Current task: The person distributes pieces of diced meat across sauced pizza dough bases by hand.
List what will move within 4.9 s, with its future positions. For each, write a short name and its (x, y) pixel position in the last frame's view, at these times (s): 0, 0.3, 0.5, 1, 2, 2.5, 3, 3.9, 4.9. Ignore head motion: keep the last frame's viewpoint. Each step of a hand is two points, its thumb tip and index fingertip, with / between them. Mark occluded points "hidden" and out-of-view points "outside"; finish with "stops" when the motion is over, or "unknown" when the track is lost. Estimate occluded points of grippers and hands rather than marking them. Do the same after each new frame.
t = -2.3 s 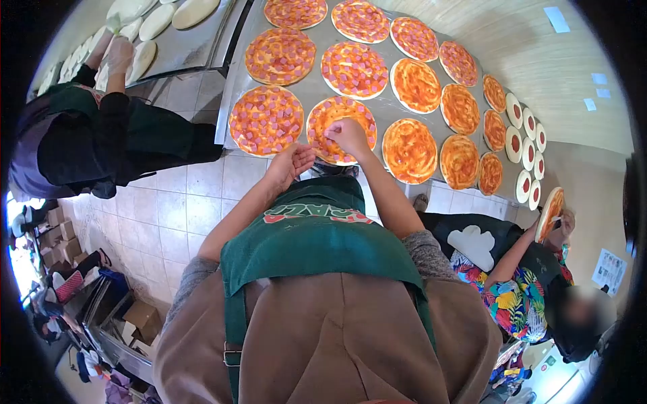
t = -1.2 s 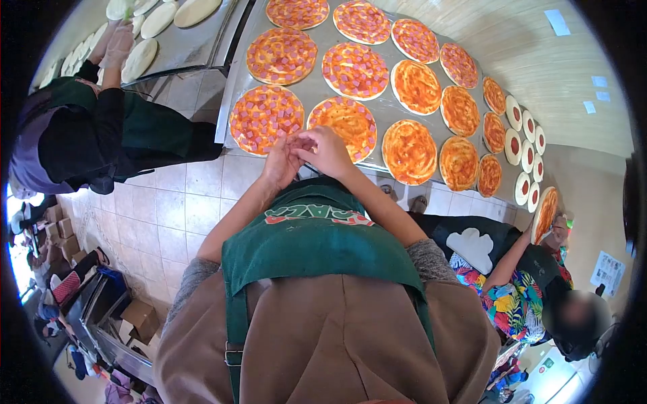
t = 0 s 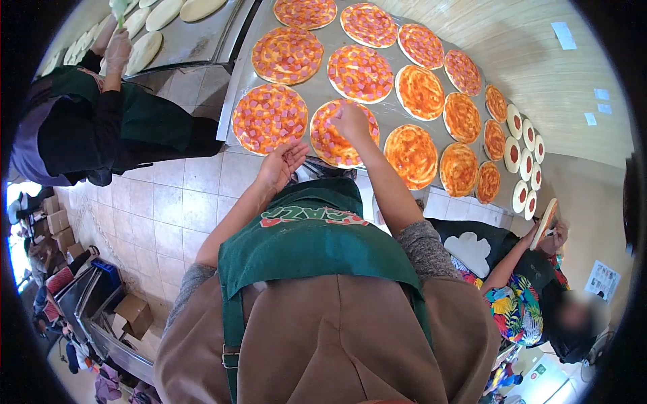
handful of diced pink meat: (292, 156) (294, 155) (295, 154) (301, 144) (351, 144) (360, 150) (360, 146) (369, 147) (361, 146)
left hand: (288, 143)/(300, 142) (289, 141)/(302, 141) (290, 140)/(304, 140) (286, 132)/(304, 129) (298, 140)/(311, 140) (301, 140)/(315, 140) (301, 138)/(320, 141) (307, 143)/(320, 144) (300, 131)/(331, 146)
right hand: (330, 119)/(338, 119) (334, 112)/(338, 113) (336, 113)/(338, 112) (303, 144)/(305, 138) (345, 148)/(349, 146) (358, 148)/(354, 146) (357, 151)/(358, 151) (363, 148)/(365, 148) (356, 146)/(357, 145)

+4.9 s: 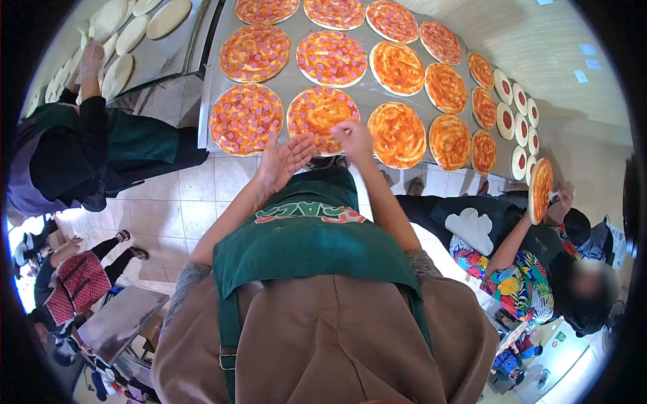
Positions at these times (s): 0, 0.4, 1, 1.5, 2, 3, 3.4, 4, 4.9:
handful of diced pink meat: (339, 131) (352, 119) (336, 122) (352, 111) hidden hidden hidden hidden hidden
left hand: (271, 127)/(308, 137) (271, 129)/(306, 139) (267, 128)/(310, 138) (261, 131)/(302, 139) (254, 135)/(294, 138) (222, 171)/(250, 166) (225, 170)/(253, 166) (227, 172)/(255, 169) (229, 174)/(256, 171)
right hand: (333, 132)/(334, 131) (348, 122)/(351, 122) (329, 125)/(331, 123) (348, 113)/(353, 112) (353, 122)/(359, 121) (318, 134)/(326, 129) (334, 131)/(330, 127) stops

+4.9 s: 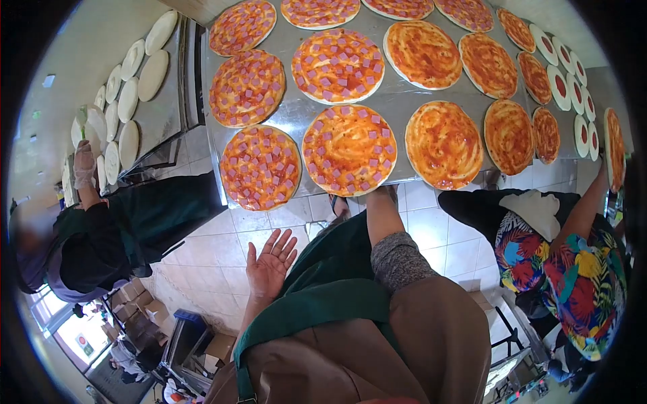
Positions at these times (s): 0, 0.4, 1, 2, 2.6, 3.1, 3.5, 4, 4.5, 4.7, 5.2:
handful of diced pink meat: hidden (367, 230) (339, 169) (338, 120) (282, 182) (267, 198) stops
left hand: (249, 243)/(280, 231) (287, 232)/(317, 226) (315, 135)/(333, 129) (316, 107)/(333, 84) (261, 177)/(270, 157) (244, 196)/(253, 174) stops
right hand: (371, 147)/(363, 145) (372, 207)/(366, 218) (370, 144)/(339, 140) (378, 123)/(371, 110) (373, 123)/(373, 127) (363, 122)/(370, 119) (362, 117)/(361, 119) (347, 119)/(350, 116) (356, 102)/(355, 101) (342, 119)/(344, 117) (332, 123)/(337, 120)

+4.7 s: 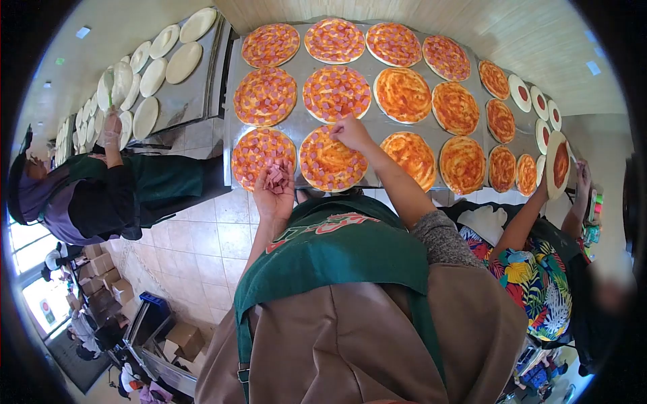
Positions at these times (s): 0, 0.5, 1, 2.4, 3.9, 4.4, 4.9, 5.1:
handful of diced pink meat: (277, 178) (275, 178) (277, 179) (303, 173) (296, 185) stops
left hand: (262, 171)/(272, 160) (259, 172)/(269, 161) (263, 171)/(272, 162) (293, 163)/(301, 160) (283, 177)/(293, 170) stops
right hand: (333, 135)/(335, 134) (326, 136)/(329, 135) (335, 158)/(334, 155) (306, 169)/(304, 160) (343, 162)/(343, 160) (351, 148)/(350, 147) stops

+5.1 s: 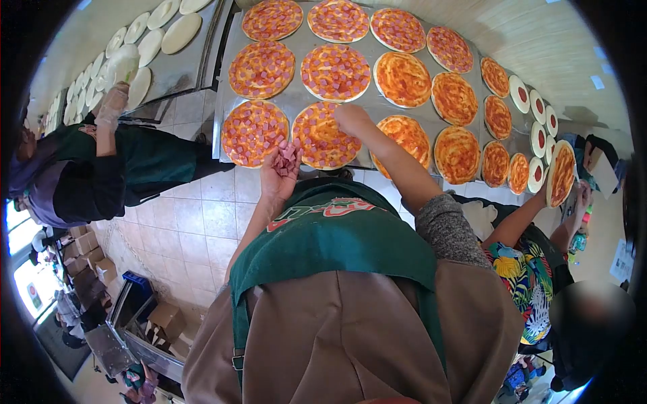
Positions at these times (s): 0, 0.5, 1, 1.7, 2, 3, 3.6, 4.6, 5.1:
right hand: (344, 125)/(343, 122) (338, 117)/(335, 114) (318, 133)/(319, 131) (299, 145)/(299, 140) (309, 144)/(306, 140) (320, 117)/(318, 114) (322, 126)/(317, 124) (338, 121)/(337, 119) (334, 121)/(337, 120)

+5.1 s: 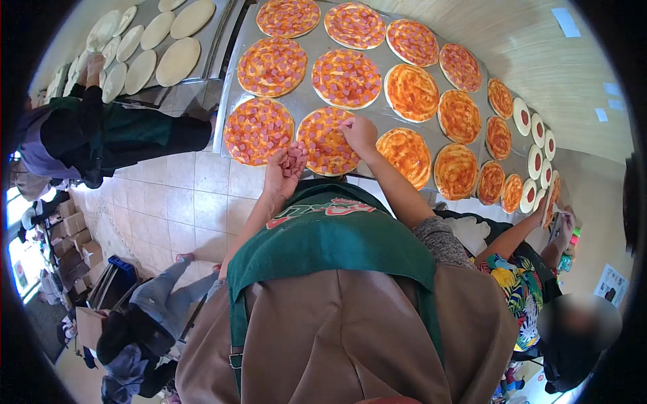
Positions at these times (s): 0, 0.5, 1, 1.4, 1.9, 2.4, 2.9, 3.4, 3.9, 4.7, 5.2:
handful of diced pink meat: (293, 161) (298, 157) (305, 157) (305, 158) (303, 160) (301, 161) (296, 159) (320, 142) (378, 147) (384, 151) (378, 150)
left hand: (284, 149)/(296, 143) (289, 146)/(301, 143) (300, 145)/(311, 144) (300, 148)/(309, 146) (297, 151)/(306, 148) (293, 149)/(306, 148) (284, 145)/(303, 146) (318, 124)/(334, 130) (376, 129)/(389, 133) (380, 139)/(389, 139) (373, 137)/(382, 136)
right hand: (342, 128)/(344, 127) (336, 125)/(340, 125) (317, 147)/(319, 143) (329, 135)/(331, 137) (333, 141)/(333, 137) (342, 133)/(341, 131) (342, 131)/(345, 130) (319, 142)/(327, 131) (392, 144)/(390, 135) (436, 115)/(433, 113) (411, 107)/(410, 106)

